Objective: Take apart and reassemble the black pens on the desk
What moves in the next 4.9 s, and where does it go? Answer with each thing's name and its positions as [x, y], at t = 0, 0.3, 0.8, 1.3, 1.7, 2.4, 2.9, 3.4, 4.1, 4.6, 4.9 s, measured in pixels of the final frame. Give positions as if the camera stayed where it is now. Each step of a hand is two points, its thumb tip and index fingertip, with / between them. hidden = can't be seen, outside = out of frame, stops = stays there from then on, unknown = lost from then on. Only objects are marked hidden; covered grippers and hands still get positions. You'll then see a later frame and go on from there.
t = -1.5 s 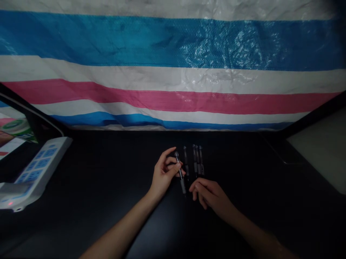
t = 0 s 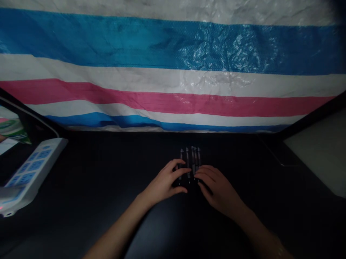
black gel pen with clear barrel: [194, 160] [192, 160] [191, 160] [196, 164] [205, 165] [174, 187] [177, 186] [176, 191] [173, 190] stops
left hand: [189, 192]/[193, 171] [192, 190]/[194, 173] [190, 185]/[193, 177] [189, 186]/[191, 178] [188, 179]/[190, 170] [168, 161]/[173, 169] [169, 169]/[174, 177] [167, 176]/[174, 182] [159, 172]/[168, 181] stops
right hand: [201, 182]/[194, 178] [198, 184]/[190, 181] [194, 181]/[188, 182] [197, 183]/[191, 185] [213, 174]/[216, 176] [187, 198]/[178, 203] [184, 206]/[186, 214] [186, 200]/[178, 219] [185, 196]/[182, 214] [185, 200]/[184, 209] [185, 201]/[183, 210]

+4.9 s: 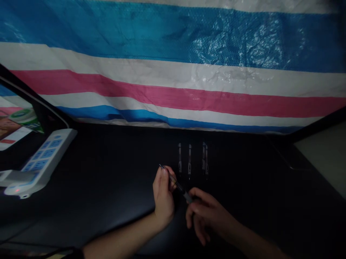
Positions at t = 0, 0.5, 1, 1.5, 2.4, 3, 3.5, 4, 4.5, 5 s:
black gel pen with clear barrel: [178, 186] [178, 186] [168, 176] [167, 175] [179, 186] stops
left hand: [165, 167]/[173, 176] [165, 166]/[173, 175] [156, 158]/[163, 166] [155, 157]/[162, 165] [166, 169]/[173, 176] stops
right hand: [190, 197]/[187, 206] [189, 198]/[187, 208] [188, 213]/[195, 207] [188, 214]/[195, 208] [186, 205]/[198, 203] [188, 200]/[194, 209] [189, 201]/[198, 204] [191, 195]/[196, 202] [193, 192]/[192, 207] [190, 195]/[189, 205]

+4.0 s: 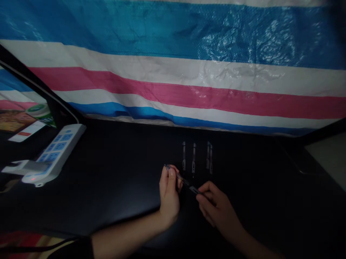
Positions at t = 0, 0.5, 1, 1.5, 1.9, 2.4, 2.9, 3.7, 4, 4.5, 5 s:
black gel pen with clear barrel: [185, 181] [185, 181] [185, 181] [185, 179] [186, 180] [188, 181] [184, 163] [183, 163] [182, 162] [180, 162] [179, 161]
left hand: [173, 167]/[178, 174] [173, 166]/[179, 173] [172, 166]/[179, 173] [173, 166]/[179, 173] [174, 169]/[182, 176] [178, 167]/[185, 174] [184, 157]/[183, 148] [184, 155]/[178, 142] [184, 154]/[177, 141] [182, 153]/[175, 140] [180, 151]/[173, 140]
right hand: [195, 192]/[199, 199] [197, 188]/[196, 203] [194, 191]/[193, 202] [198, 189]/[193, 200] [200, 189]/[200, 208] [204, 191]/[206, 209] [200, 179]/[196, 190] [198, 184]/[195, 193] stops

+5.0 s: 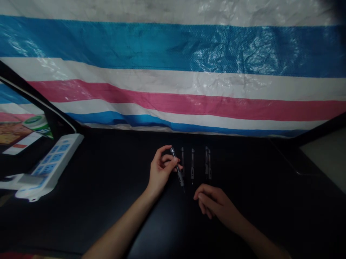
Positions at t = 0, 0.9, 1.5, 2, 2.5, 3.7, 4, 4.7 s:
black gel pen with clear barrel: [183, 161] [183, 161] [190, 159] [189, 159] [188, 162] stops
black gel pen with clear barrel: [178, 168] [181, 162] [187, 158] [185, 159] [185, 162] stops
black gel pen with clear barrel: [207, 160] [207, 160] [207, 160] [207, 160] [206, 159] [210, 166] [228, 164] [182, 183]
left hand: [179, 158]/[171, 147] [178, 164]/[179, 154] [188, 185]/[199, 169] [194, 182]/[198, 172] [195, 183]/[202, 176] [203, 199]/[211, 198] [193, 179]/[193, 174] [171, 164]/[177, 170]
right hand: [197, 194]/[195, 202] [199, 196]/[188, 184] [199, 194]/[187, 185] [212, 183]/[200, 171] [206, 181]/[199, 178] [218, 181]/[212, 184] [247, 172]/[245, 172] [199, 205]/[196, 194]

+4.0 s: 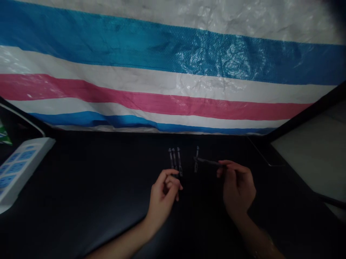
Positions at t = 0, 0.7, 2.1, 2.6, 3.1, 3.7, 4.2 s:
black gel pen with clear barrel: [211, 163] [167, 185] [173, 189] [172, 188] [164, 180] [156, 175] [163, 184]
left hand: [179, 180]/[179, 174] [157, 165]/[164, 171] [164, 168]/[169, 179] [163, 167]/[168, 178] [159, 164]/[164, 175] [147, 155]/[152, 166] [158, 167]/[164, 178]
right hand: [228, 168]/[226, 169] [184, 205]/[182, 194] [181, 196]/[181, 206] [182, 194]/[180, 206] [178, 207]/[182, 206] [179, 213]/[184, 206] [178, 210]/[185, 206]

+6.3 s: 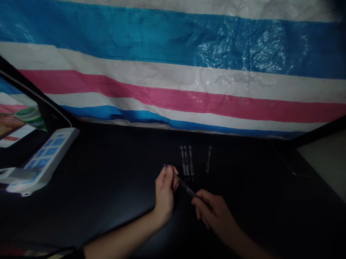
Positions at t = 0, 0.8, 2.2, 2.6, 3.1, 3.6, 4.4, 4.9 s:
black gel pen with clear barrel: [182, 183] [184, 176] [180, 172] [178, 171] [176, 167] [175, 164] [180, 160] [176, 159]
left hand: [172, 165]/[177, 175] [184, 164]/[180, 151] [180, 159]/[176, 149] [180, 158]/[175, 148] [177, 154]/[172, 145] [176, 152]/[171, 141] [182, 168]/[184, 163] [204, 203]/[209, 202]
right hand: [192, 198]/[195, 210] [193, 192]/[192, 203] [194, 192]/[192, 203] [193, 193]/[192, 203] [193, 194]/[191, 205] [192, 194]/[191, 204] [219, 178]/[206, 167] [211, 177]/[203, 177]

